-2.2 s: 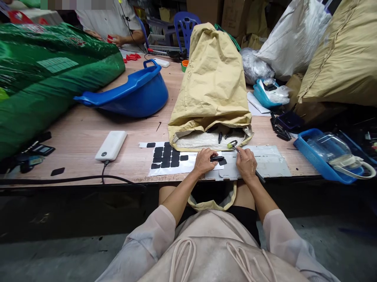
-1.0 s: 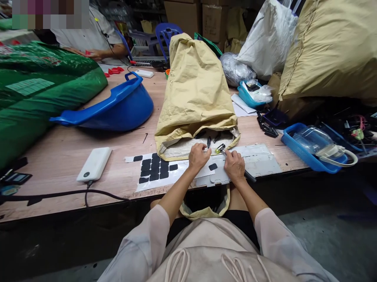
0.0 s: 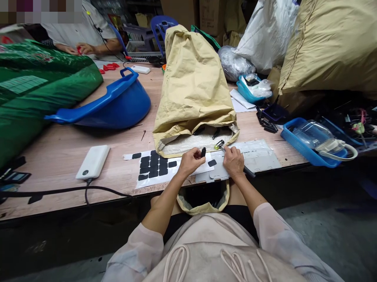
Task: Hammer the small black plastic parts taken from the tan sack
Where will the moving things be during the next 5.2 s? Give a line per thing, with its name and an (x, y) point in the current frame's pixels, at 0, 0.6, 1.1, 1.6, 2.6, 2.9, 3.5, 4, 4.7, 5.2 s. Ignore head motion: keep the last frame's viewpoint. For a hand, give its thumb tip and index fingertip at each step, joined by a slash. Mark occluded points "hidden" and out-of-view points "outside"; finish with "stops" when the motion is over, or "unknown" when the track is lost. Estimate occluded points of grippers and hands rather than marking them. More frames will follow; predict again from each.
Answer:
small hammer with yellow tip: (227, 153) (227, 152) (224, 159) (222, 160) (220, 162) (219, 162) (228, 154) stops
small black plastic part: (203, 153) (206, 160) (207, 158) (208, 158) (207, 159) (207, 158) (207, 158) (209, 161) hidden hidden
left hand: (203, 158)/(201, 158) (207, 162)/(206, 159) (207, 159)/(208, 158) (205, 157)/(207, 157) (208, 160)/(209, 157) (208, 160)/(209, 158) (208, 161)/(208, 158) (208, 163)/(209, 162) (202, 140)/(202, 137) (203, 152)/(203, 149)
right hand: (226, 153)/(224, 147) (227, 153)/(224, 147) (224, 159)/(219, 152) (222, 161)/(217, 155) (221, 163)/(216, 156) (219, 163)/(214, 156) (227, 154)/(223, 148) stops

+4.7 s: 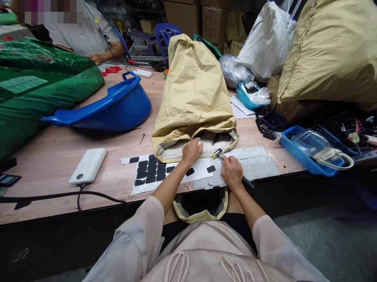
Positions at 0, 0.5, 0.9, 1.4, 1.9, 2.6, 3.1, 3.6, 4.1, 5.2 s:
small hammer with yellow tip: (226, 162) (226, 162) (227, 162) (220, 168) (215, 171) (228, 158) (227, 159) (227, 158) (227, 158) (223, 168)
small black plastic part: hidden (203, 155) (208, 164) (207, 164) (206, 163) (208, 164) (211, 173) hidden hidden hidden
left hand: (202, 145)/(201, 143) (202, 157)/(202, 154) (206, 167)/(206, 163) (207, 166)/(207, 163) (208, 166)/(206, 163) (205, 163)/(205, 164) (207, 172)/(207, 174) (208, 199)/(208, 197) (216, 140)/(214, 140) (206, 166)/(207, 163)
right hand: (225, 162)/(222, 156) (224, 162)/(222, 157) (226, 161)/(223, 155) (220, 169)/(215, 161) (215, 171)/(210, 164) (227, 159)/(223, 152) (226, 159)/(223, 152) (225, 159)/(223, 152) (225, 159)/(222, 153) (224, 169)/(218, 161)

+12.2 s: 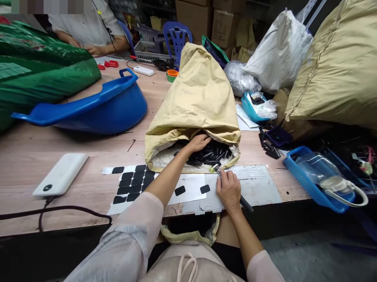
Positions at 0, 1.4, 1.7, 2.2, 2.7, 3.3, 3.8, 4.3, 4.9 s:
small hammer with yellow tip: (224, 178) (224, 176) (225, 176) (217, 195) (212, 195) (219, 186) (224, 185) stops
small black plastic part: hidden (197, 184) (196, 182) (197, 184) (196, 184) (198, 185) (197, 184) (206, 229) hidden
left hand: (212, 138)/(212, 140) (198, 186)/(197, 179) (196, 185)/(195, 180) (196, 187)/(196, 182) (196, 186)/(196, 183) (196, 188)/(196, 183) (195, 187)/(196, 183) (204, 232)/(205, 227) (201, 215)/(202, 211)
right hand: (220, 177)/(220, 170) (220, 175)/(220, 168) (222, 175)/(221, 169) (215, 195)/(211, 186) (210, 195)/(206, 185) (217, 187)/(215, 177) (221, 185)/(221, 178) stops

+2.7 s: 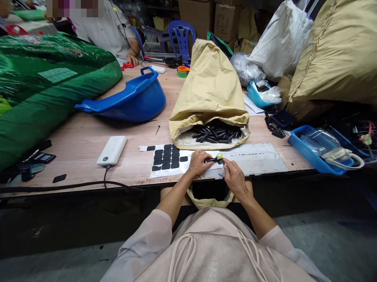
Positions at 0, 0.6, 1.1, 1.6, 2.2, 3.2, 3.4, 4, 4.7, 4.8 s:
small hammer with yellow tip: (227, 165) (232, 159) (236, 160) (235, 161) (236, 161) (235, 160) (228, 165) (222, 167) (239, 159) (239, 159)
small black plastic part: (212, 160) (214, 160) (213, 160) (223, 193) hidden hidden hidden hidden hidden hidden
left hand: (212, 162)/(212, 159) (212, 163)/(212, 159) (212, 162)/(212, 159) (222, 194)/(222, 193) (220, 180)/(219, 179) (213, 161)/(212, 158) stops
right hand: (226, 165)/(221, 158) (231, 159)/(228, 152) (234, 160)/(233, 155) (233, 160)/(232, 155) (233, 160)/(233, 155) (233, 159)/(230, 153) (226, 164)/(222, 158) (221, 164)/(217, 158) (236, 158)/(235, 153) (236, 158)/(235, 153)

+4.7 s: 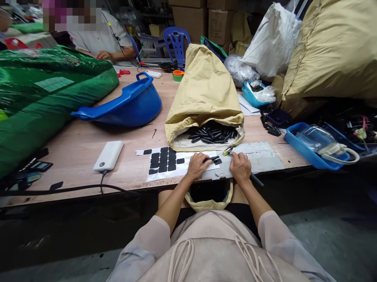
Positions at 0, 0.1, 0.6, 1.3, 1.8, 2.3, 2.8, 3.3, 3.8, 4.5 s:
small hammer with yellow tip: (236, 159) (236, 159) (236, 160) (236, 160) (235, 160) (226, 164) (220, 166) (235, 157) stops
small black plastic part: hidden hidden hidden (195, 141) (213, 161) (212, 161) (210, 161) (213, 160) (214, 161) (214, 195)
left hand: (210, 160)/(210, 159) (210, 160)/(210, 160) (204, 203)/(203, 202) (195, 142)/(193, 142) (212, 163)/(211, 161) (211, 163)/(212, 160) (212, 163)/(211, 160) (211, 164)/(212, 160) (213, 165)/(212, 162) (214, 201)/(218, 197)
right hand: (233, 158)/(232, 153) (233, 158)/(232, 153) (233, 159)/(232, 153) (233, 159)/(232, 153) (232, 157)/(232, 154) (224, 163)/(220, 156) (218, 165)/(214, 158) (232, 155)/(230, 152) stops

